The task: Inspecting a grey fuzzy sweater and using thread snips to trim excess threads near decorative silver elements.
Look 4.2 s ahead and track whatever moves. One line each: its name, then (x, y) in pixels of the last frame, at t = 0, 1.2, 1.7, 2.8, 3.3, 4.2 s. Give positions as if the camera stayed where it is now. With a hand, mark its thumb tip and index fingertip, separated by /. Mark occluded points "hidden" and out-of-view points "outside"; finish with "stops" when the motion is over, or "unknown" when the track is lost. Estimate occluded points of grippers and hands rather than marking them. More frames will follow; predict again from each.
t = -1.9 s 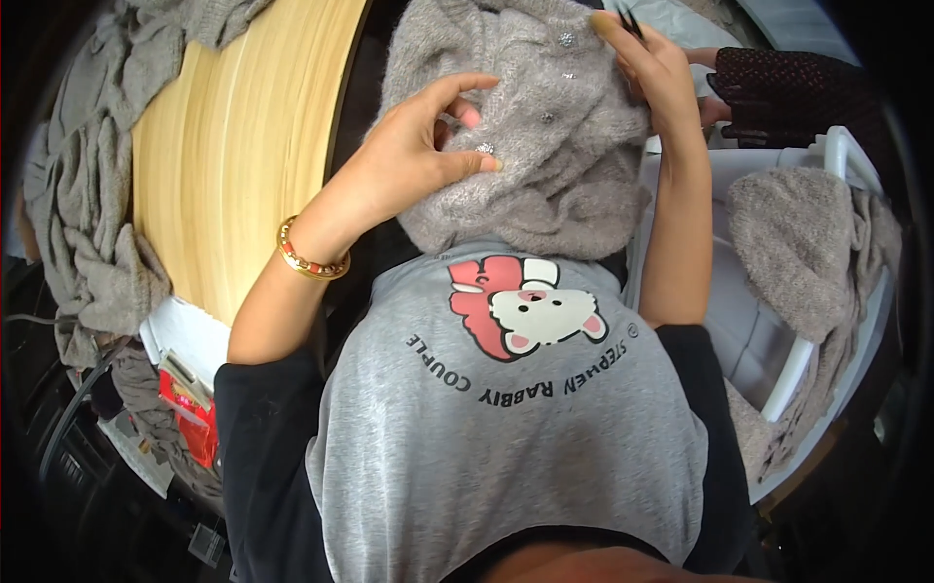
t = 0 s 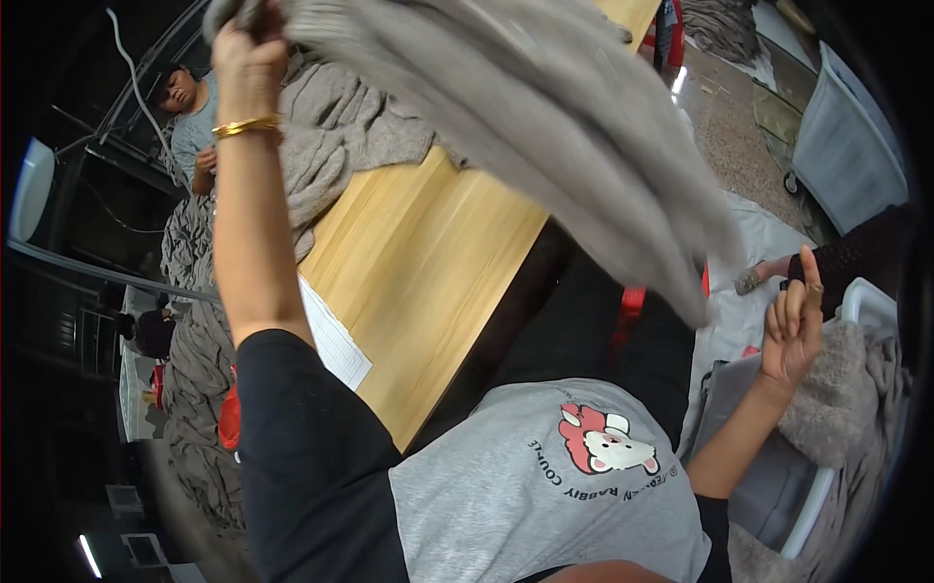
grey fuzzy sweater with silver buttons: hidden (835, 522) (843, 515) (788, 355) (538, 211) (713, 345)
bunch of grey fuzzy sweaters: hidden (851, 445) (851, 445) hidden (852, 358) (780, 432)
left hand: (244, 23)/(243, 14) (643, 205)/(652, 183) (642, 216)/(650, 193) (549, 115)/(559, 99) (452, 85)/(454, 78) (668, 231)/(685, 208)

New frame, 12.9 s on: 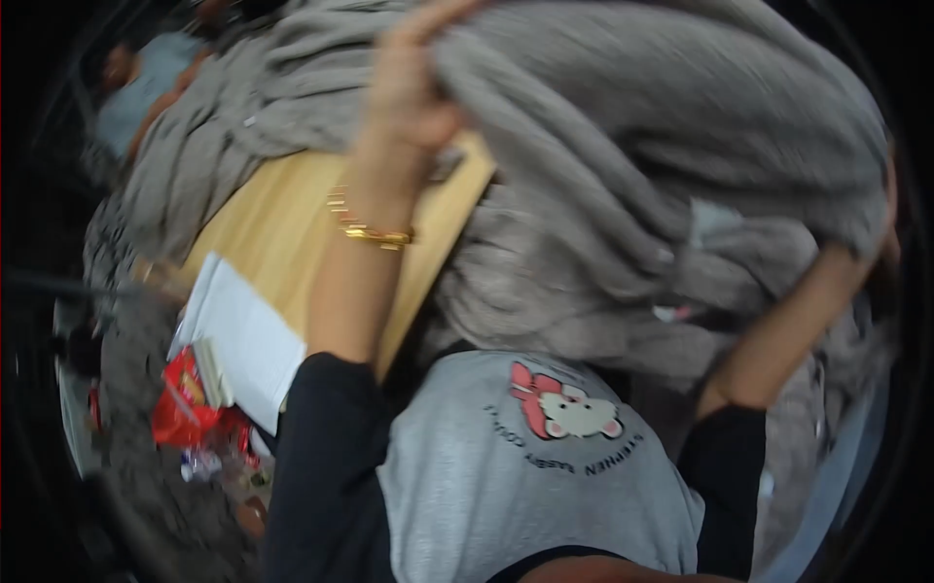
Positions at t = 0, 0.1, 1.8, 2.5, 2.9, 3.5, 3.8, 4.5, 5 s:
black thread snips: hidden hidden (707, 187) hidden hidden hidden (706, 195) (684, 225) (646, 198)
grey fuzzy sweater with silver buttons: (657, 124) (641, 128) (612, 178) (684, 209) (657, 180) (708, 275) (582, 268) (595, 266) (583, 253)
left hand: (481, 22)/(514, 14) (401, 8)/outside outside outside (737, 236)/(714, 125) (579, 279)/(625, 219) (492, 221)/(499, 215) (604, 180)/(607, 188) (587, 178)/(599, 182)

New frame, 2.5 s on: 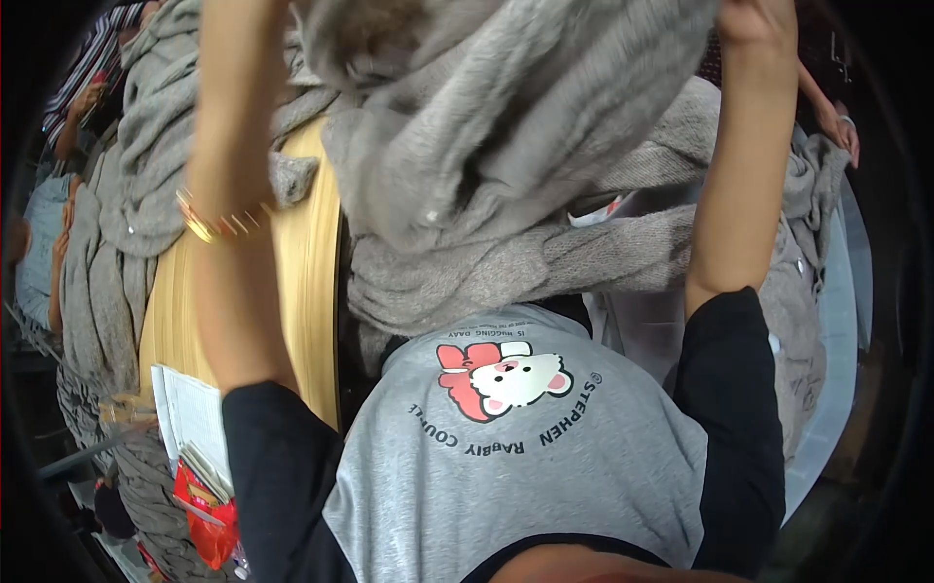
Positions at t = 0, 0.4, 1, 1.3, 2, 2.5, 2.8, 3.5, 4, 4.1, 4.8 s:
black thread snips: hidden hidden hidden (565, 85) (554, 124) (501, 117) (495, 114) (509, 114) (457, 118) (457, 119) (455, 127)
grey fuzzy sweater with silver buttons: (504, 109) (488, 94) (568, 168) (463, 217) (477, 207) (460, 200) (454, 204) (453, 203) (441, 195) (441, 194) (438, 202)
left hand: outside (609, 110)/(528, 9) (416, 245)/(460, 151) (350, 217)/(359, 206) (446, 120)/(456, 126) (429, 126)/(447, 124) (428, 136)/(444, 122) (425, 138)/(434, 139) (413, 122)/(421, 118) (409, 120)/(419, 115) (417, 116)/(427, 113)

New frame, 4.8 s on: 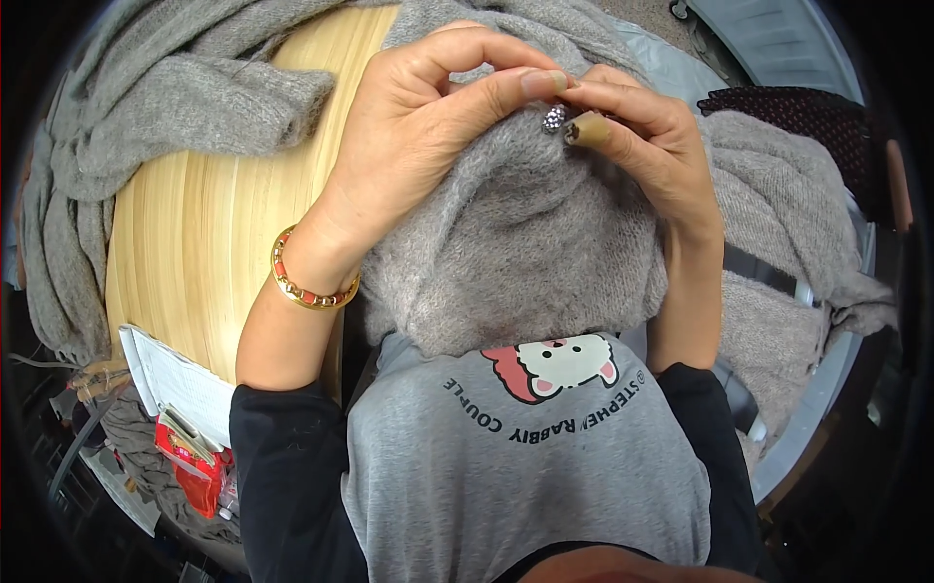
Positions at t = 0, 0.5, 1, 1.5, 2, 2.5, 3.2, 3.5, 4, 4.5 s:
black thread snips: (584, 115) (583, 132) (583, 144) (634, 137) (784, 169) (656, 106) (632, 155) (636, 149) (653, 118) (670, 109)
grey fuzzy sweater with silver buttons: (518, 219) (513, 206) (507, 185) (520, 184) (565, 202) (531, 199) (533, 228) (534, 229) (527, 221) (530, 217)
left hand: (537, 86)/(552, 83) (532, 86)/(548, 91) (502, 140)/(504, 84) (476, 204)/(477, 162) (562, 15)/(568, 12) (504, 108)/(534, 70) (545, 157)/(562, 88) (537, 155)/(559, 88) (513, 168)/(540, 90) (477, 201)/(514, 125)
right hand: (583, 131)/(551, 94) (575, 142)/(556, 116) (552, 173)/(550, 142) (585, 142)/(599, 131) (738, 140)/(732, 138) (619, 104)/(617, 99) (580, 146)/(577, 111) (590, 152)/(579, 116) (613, 120)/(608, 100) (636, 112)/(629, 93)

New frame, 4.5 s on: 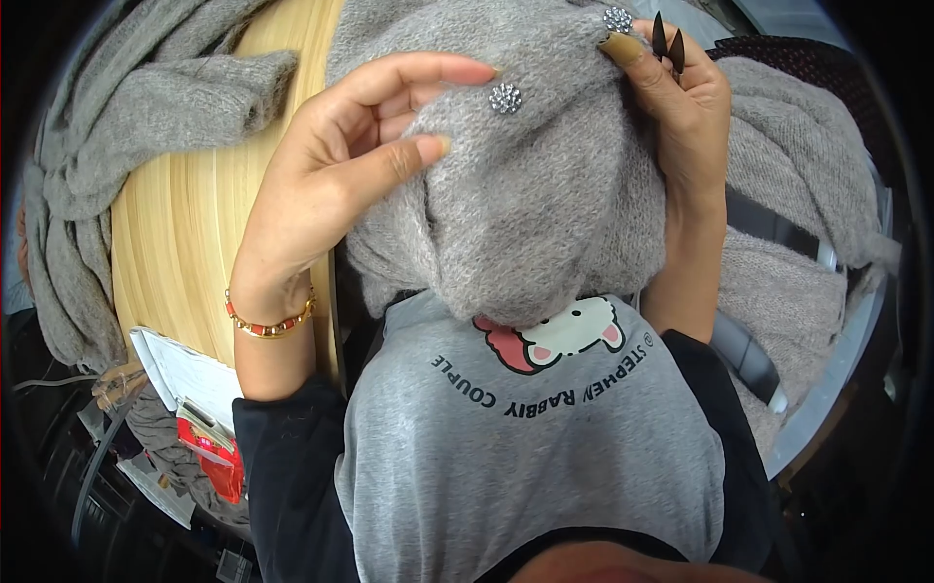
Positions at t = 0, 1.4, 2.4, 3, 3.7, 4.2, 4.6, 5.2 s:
black thread snips: (668, 47) (649, 48) (621, 59) (616, 54) (655, 225) (554, 268) (702, 196) (704, 115)
grey fuzzy sweater with silver buttons: (518, 175) (504, 180) (500, 169) (505, 184) (522, 168) (513, 188) (511, 233) (538, 233)
left hand: (445, 162)/(479, 74) (432, 95)/(450, 63) (374, 63)/(394, 48) (490, 129)/(467, 56) (453, 45)/(476, 18) (592, 71)/(567, 65) (598, 107)/(611, 56) (586, 154)/(598, 93)
right hand: (628, 51)/(619, 31) (615, 48)/(603, 38) (582, 67)/(575, 51) (583, 66)/(572, 49) (642, 273)/(613, 236) (549, 300)/(498, 282) (673, 195)/(627, 146) (662, 115)/(653, 103)

